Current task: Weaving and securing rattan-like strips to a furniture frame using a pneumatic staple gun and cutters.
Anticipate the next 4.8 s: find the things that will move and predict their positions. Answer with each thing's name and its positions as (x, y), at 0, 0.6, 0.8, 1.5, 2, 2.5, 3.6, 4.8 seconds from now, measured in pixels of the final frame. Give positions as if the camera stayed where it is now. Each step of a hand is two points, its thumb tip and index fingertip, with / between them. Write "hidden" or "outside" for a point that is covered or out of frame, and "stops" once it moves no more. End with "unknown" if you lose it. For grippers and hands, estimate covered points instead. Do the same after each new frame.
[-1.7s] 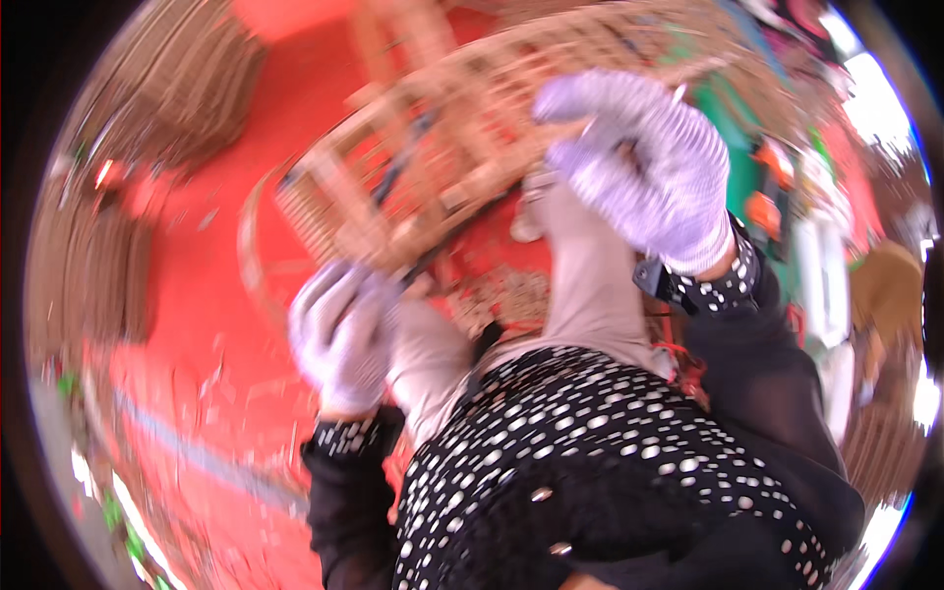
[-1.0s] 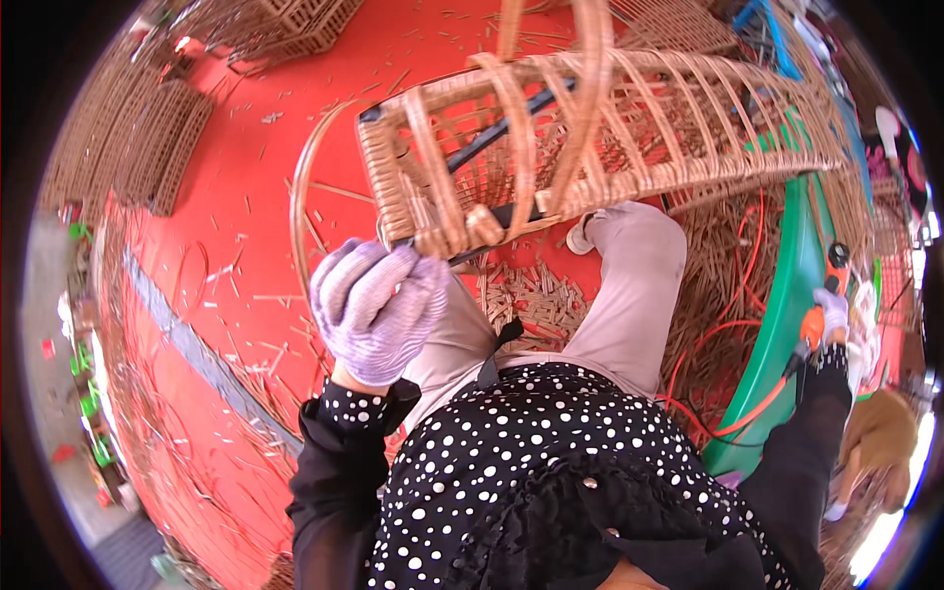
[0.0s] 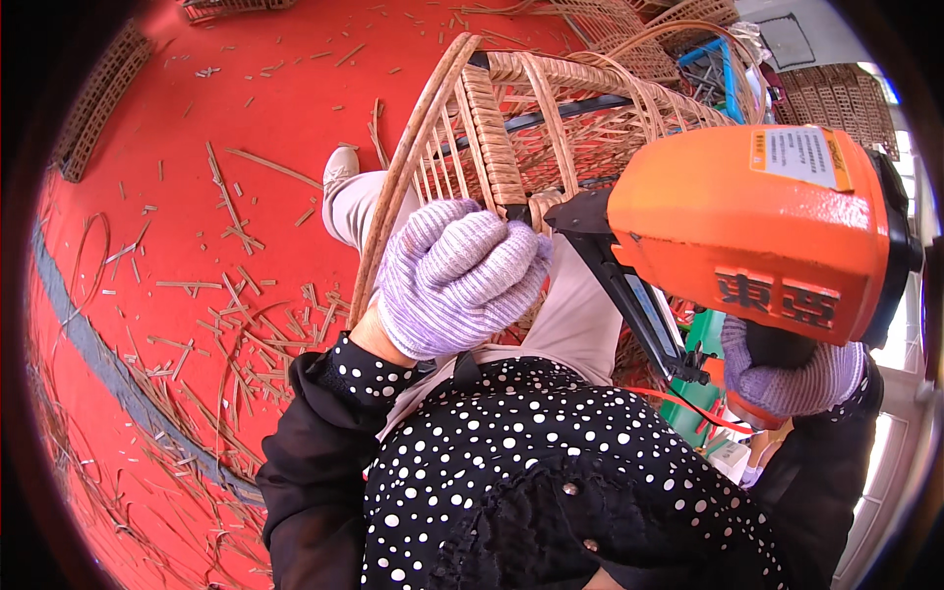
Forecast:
woven rattan furniture frame: (568, 133) (577, 135) (575, 128) (599, 148) (580, 143) (582, 142) (590, 141) (590, 141)
orange pneumatic staple gun: (752, 273) (738, 236) (755, 289) (743, 325) (742, 311) stops
red-handled cutters: hidden hidden hidden hidden (707, 413) hidden (689, 274) (636, 314)
bunch of long rattan strips: (406, 162) (406, 162) (406, 162) (406, 162) (406, 162) (406, 162) (504, 42) (542, 163)
left hand: (504, 271)/(548, 259) (521, 259)/(549, 266) (532, 252)/(538, 243) (490, 160)/(470, 142) (408, 134)/(418, 110) (504, 170)/(497, 152) (498, 198)/(504, 131) (607, 214)/(594, 190)
right hand: (736, 353)/(728, 301) (731, 338)/(720, 294) (738, 353)/(730, 320) (722, 314)/(728, 326) (712, 403)/(713, 409) (728, 362)/(748, 338) (681, 279)/(705, 237) (623, 364)/(620, 326)

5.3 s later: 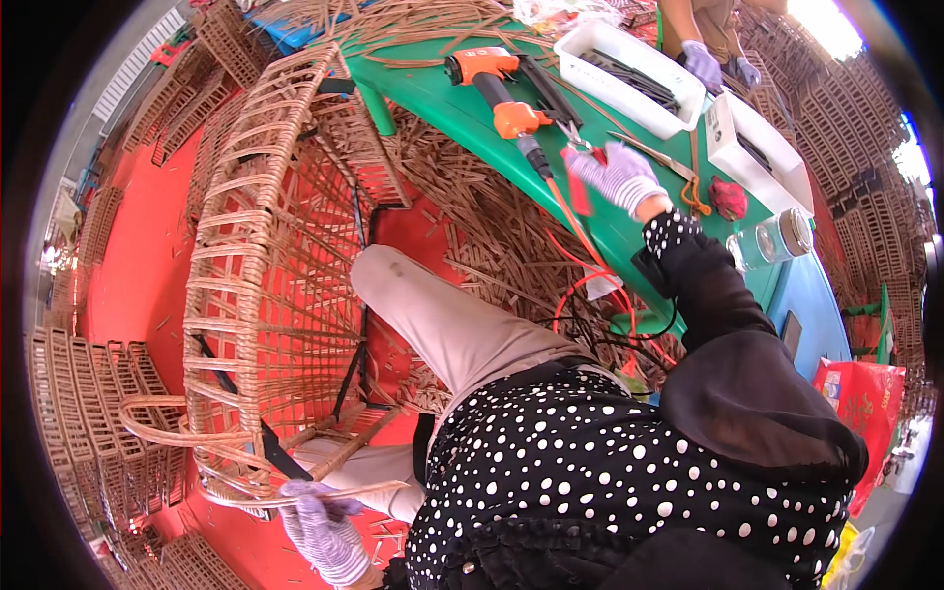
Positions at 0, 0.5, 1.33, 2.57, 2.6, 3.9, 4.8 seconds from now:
metal weaving tool with yellow cord: (659, 158) (545, 297) (260, 588) outside outside (240, 568) outside
bunch of long rattan strips: (263, 501) (223, 563) (269, 545) (224, 520) (225, 523) (210, 455) (195, 465)
left hand: (295, 501)/(298, 482) (246, 572)/(238, 555) (301, 546)/(288, 536) (260, 538)/(242, 536) (260, 539)/(242, 536) (248, 484)/(240, 474) (252, 487)/(241, 477)
right hand: (571, 159)/(601, 153) (659, 122)/(656, 123) (290, 442)/(268, 475) (312, 452)/(285, 474) (313, 452)/(285, 474) (220, 433)/(222, 425) (343, 440)/(310, 452)

